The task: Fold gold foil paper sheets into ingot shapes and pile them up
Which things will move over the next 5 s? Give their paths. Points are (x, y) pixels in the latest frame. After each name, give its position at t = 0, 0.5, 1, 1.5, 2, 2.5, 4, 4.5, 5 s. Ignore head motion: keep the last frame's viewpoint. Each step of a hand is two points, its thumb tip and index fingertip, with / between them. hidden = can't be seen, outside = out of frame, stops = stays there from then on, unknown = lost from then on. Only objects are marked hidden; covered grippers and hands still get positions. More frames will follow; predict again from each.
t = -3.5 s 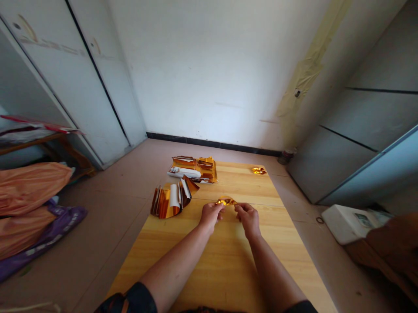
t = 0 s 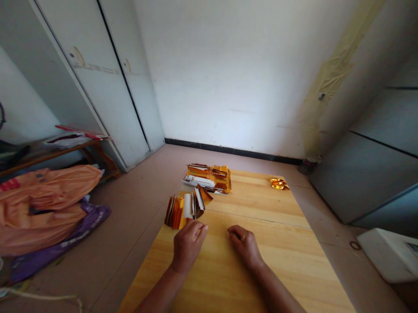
gold foil sheet with white back: (187, 207) (187, 203) (187, 204) (193, 197) (231, 229) (231, 226) (231, 238) (233, 239) (234, 226)
left hand: (205, 226)/(205, 231) (189, 210)/(184, 201) (190, 208)/(185, 200) (190, 207)/(187, 207) (220, 247)/(226, 249) (222, 231)/(220, 228) (221, 263)/(228, 252) (221, 250)/(224, 253) (229, 227)/(227, 227)
right hand: (231, 233)/(227, 233) (232, 233)/(228, 232) (232, 234)/(227, 232) (233, 233)/(228, 232) (256, 235)/(256, 225) (259, 234)/(268, 218) (237, 223)/(235, 207) (233, 223)/(233, 227) (244, 226)/(239, 227)

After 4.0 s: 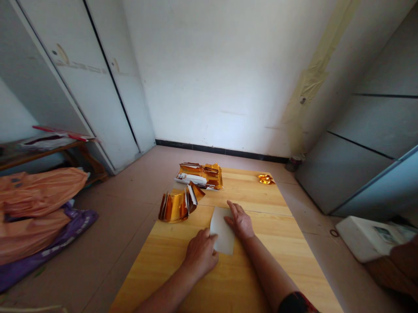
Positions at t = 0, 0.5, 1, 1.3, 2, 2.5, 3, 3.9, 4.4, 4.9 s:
gold foil sheet with white back: (223, 230) (224, 231) (225, 219) (224, 217) (223, 218) (223, 219) (223, 217) (225, 220) (225, 217) (225, 212)
left hand: (213, 252)/(220, 242) (213, 241)/(216, 244) (220, 220)/(219, 221) (221, 214)/(218, 208) (218, 219)/(219, 214) (218, 218)/(220, 220) (220, 225)/(223, 218) (216, 230)/(223, 217) (217, 222)/(222, 214) (217, 209)/(216, 213)
right hand: (228, 217)/(226, 201) (224, 217)/(224, 220) (234, 218)/(230, 219) (232, 212)/(231, 216) (231, 212)/(232, 214) (228, 215)/(227, 215) (227, 222)/(227, 221) (235, 226)/(231, 226) (234, 227)/(231, 223) (234, 212)/(235, 216)

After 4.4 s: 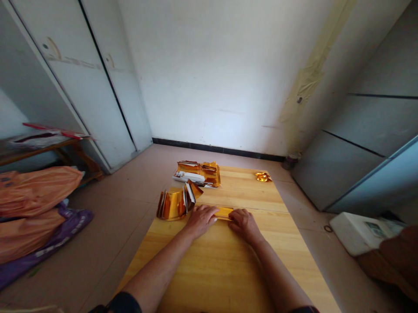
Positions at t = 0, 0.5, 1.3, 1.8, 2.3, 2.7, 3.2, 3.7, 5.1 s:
left hand: (215, 219)/(219, 211) (215, 207)/(213, 210) (214, 206)/(215, 208) (215, 206)/(215, 206) (215, 206)/(216, 205) (218, 207)/(220, 209) (218, 211)/(218, 212) (215, 210)/(219, 212) (213, 212)/(217, 211)
right hand: (231, 223)/(229, 220) (231, 210)/(233, 213) (233, 210)/(233, 212) (232, 210)/(233, 212) (233, 210)/(233, 211) (226, 213)/(225, 215) (224, 212)/(226, 213) (232, 215)/(227, 213) (234, 211)/(231, 207)

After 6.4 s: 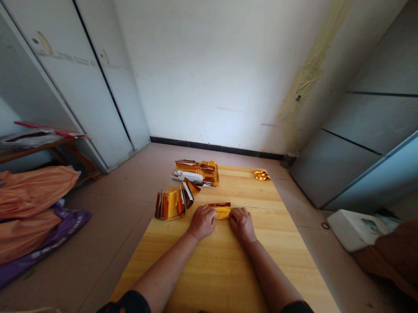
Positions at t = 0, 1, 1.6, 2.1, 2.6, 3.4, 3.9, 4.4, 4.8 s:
right hand: (231, 217)/(230, 219) (231, 209)/(229, 210) (231, 210)/(229, 210) (228, 210)/(226, 212) (227, 212)/(227, 213) (222, 209)/(227, 210) (224, 209)/(228, 209) (230, 212)/(227, 210) (230, 213)/(227, 207)

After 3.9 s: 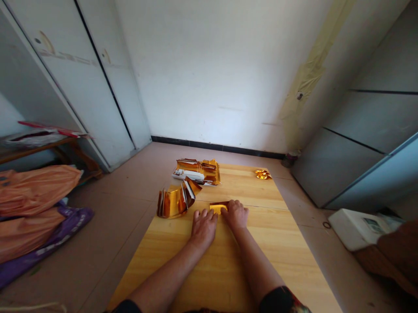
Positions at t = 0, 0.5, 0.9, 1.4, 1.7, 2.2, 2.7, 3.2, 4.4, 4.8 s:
gold foil sheet with white back: (219, 208) (221, 209) (223, 209) (223, 210) (223, 210) (222, 214) (218, 213) (218, 213) (220, 219) (221, 218)
left hand: (213, 219)/(218, 216) (216, 214)/(216, 218) (217, 211)/(218, 213) (215, 214)/(218, 211) (214, 214)/(218, 214) (215, 221)/(217, 222) (212, 218)/(212, 219) (210, 217)/(207, 216) (207, 226)/(214, 224) (216, 231)/(218, 227)
right hand: (225, 208)/(229, 208) (231, 211)/(228, 208) (231, 212)/(228, 206) (231, 212)/(229, 206) (231, 211)/(230, 211) (233, 213)/(230, 213) (228, 221)/(224, 218) (225, 219)/(225, 220) (228, 228)/(226, 228) (228, 228)/(226, 227)

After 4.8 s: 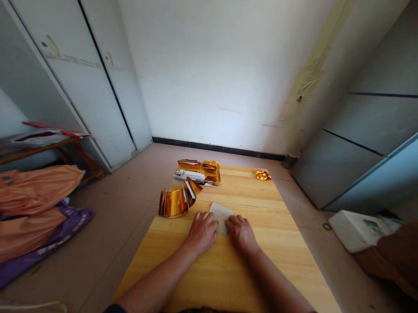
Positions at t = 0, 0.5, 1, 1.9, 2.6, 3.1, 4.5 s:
right hand: (228, 227)/(226, 227) (228, 215)/(229, 208) (225, 214)/(225, 207) (216, 225)/(217, 215) (218, 227)/(218, 215) (232, 232)/(226, 224) (228, 227)/(226, 228)

